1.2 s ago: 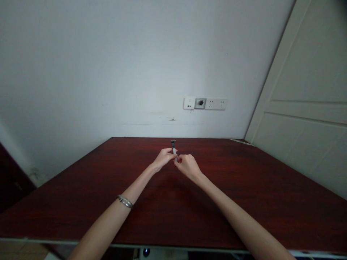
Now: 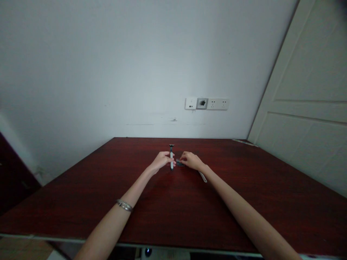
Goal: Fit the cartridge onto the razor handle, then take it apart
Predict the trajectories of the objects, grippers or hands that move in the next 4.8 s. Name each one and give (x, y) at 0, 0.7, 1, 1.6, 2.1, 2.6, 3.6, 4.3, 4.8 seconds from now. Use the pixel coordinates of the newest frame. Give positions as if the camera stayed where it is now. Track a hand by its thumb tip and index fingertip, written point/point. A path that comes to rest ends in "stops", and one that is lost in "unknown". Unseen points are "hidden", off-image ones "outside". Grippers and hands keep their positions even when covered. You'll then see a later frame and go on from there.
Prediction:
gray and black razor handle: (172, 157) (170, 157) (169, 157) (167, 157) (169, 158) (170, 159) (167, 156) (167, 151) (177, 156)
razor cartridge with green strip: hidden (178, 160) (178, 160) (181, 154) (178, 157) (178, 159) (177, 156) (180, 144) (180, 144)
left hand: (175, 160)/(176, 156) (174, 159)/(173, 157) (172, 159)/(172, 157) (172, 156)/(170, 157) (175, 157)/(174, 157) (176, 158)/(175, 160) (174, 154)/(171, 157) (169, 149)/(170, 148) (182, 159)/(179, 157)
right hand: (180, 161)/(180, 162) (180, 162)/(180, 164) (180, 161)/(181, 163) (183, 154)/(183, 156) (180, 158)/(180, 160) (179, 159)/(178, 162) (179, 158)/(176, 155) (183, 145)/(182, 144) (184, 146)/(183, 143)

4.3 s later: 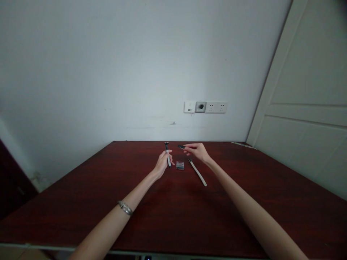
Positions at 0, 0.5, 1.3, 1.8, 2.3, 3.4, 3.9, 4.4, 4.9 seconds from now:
gray and black razor handle: (168, 155) (178, 159) (180, 162) stops
left hand: (170, 152)/(172, 151) (183, 162)/(181, 160) (185, 164)/(181, 163) stops

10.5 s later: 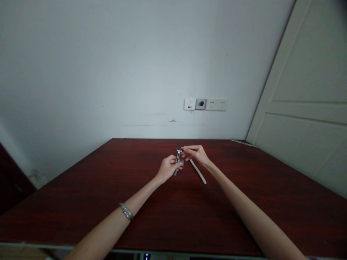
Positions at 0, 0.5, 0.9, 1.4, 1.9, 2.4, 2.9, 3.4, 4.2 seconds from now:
gray and black razor handle: (177, 162) (171, 154) (176, 153) (193, 148) (229, 160) (228, 161) (214, 158) (185, 176) (183, 180)
razor cartridge with green strip: (179, 149) (172, 142) (175, 140) (192, 135) (224, 151) (224, 153) (209, 150) (180, 166) (176, 170)
left hand: (182, 163)/(180, 162) (175, 151)/(176, 150) (177, 148)/(181, 149) (183, 157)/(182, 150) (180, 164)/(181, 153) (179, 163)/(180, 153) (169, 159)/(170, 155) (166, 162)/(166, 161) (167, 161)/(167, 162)
right hand: (185, 150)/(181, 149) (184, 150)/(185, 155) (176, 158)/(179, 165) (193, 152)/(195, 158) (229, 164)/(234, 168) (229, 164)/(234, 169) (215, 162)/(220, 167) (188, 181)/(194, 185) (182, 186)/(191, 190)

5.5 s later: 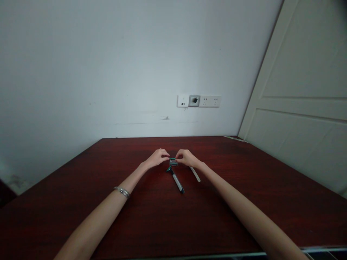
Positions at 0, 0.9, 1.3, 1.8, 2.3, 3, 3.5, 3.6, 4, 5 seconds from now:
gray and black razor handle: (177, 182) (177, 182) (177, 182) (177, 181) (177, 181) (219, 156) (219, 157) (219, 156) (220, 158) (222, 161)
razor cartridge with green strip: (169, 170) (169, 170) (169, 170) (168, 169) (167, 170) (213, 149) (215, 151) stops
clear plastic cartridge case: (173, 162) (173, 162) (173, 162) (173, 162) (173, 162) (173, 161) (175, 159) (176, 157) (194, 157) (231, 157)
left hand: (169, 159)/(171, 158) (171, 165)/(175, 157) (168, 162)/(172, 155) (162, 157)/(164, 153) (165, 158)/(166, 155) (174, 166)/(175, 156) (176, 164)/(177, 154) (177, 162)/(178, 152) (194, 163)/(194, 146) (177, 157)/(176, 148)
right hand: (177, 160)/(176, 160) (179, 161)/(176, 161) (178, 158)/(176, 160) (173, 177)/(178, 178) (173, 180)/(177, 179) (217, 157)/(220, 159) (220, 158)/(223, 161) (220, 158)/(223, 160) (205, 168)/(199, 153) (235, 162)/(228, 153)

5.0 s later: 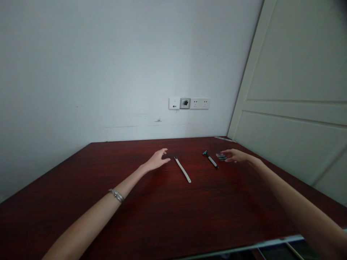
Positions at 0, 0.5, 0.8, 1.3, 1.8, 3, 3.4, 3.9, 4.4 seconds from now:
long white tool with dark tip: (183, 169) (183, 169) (183, 169) (183, 165) (195, 158) hidden (230, 162) stops
left hand: (170, 159)/(168, 150) (168, 160)/(166, 152) (162, 159)/(163, 153) (160, 160)/(161, 154) (160, 160)/(161, 154) (160, 159)/(159, 156) (159, 161)/(158, 158) stops
right hand: (226, 161)/(219, 153) (226, 162)/(216, 153) (208, 153)/(205, 149) (183, 168)/(185, 168) (196, 159)/(197, 161) (222, 150)/(221, 148) (181, 160)/(180, 159) (175, 165)/(172, 162) (175, 166)/(172, 163)

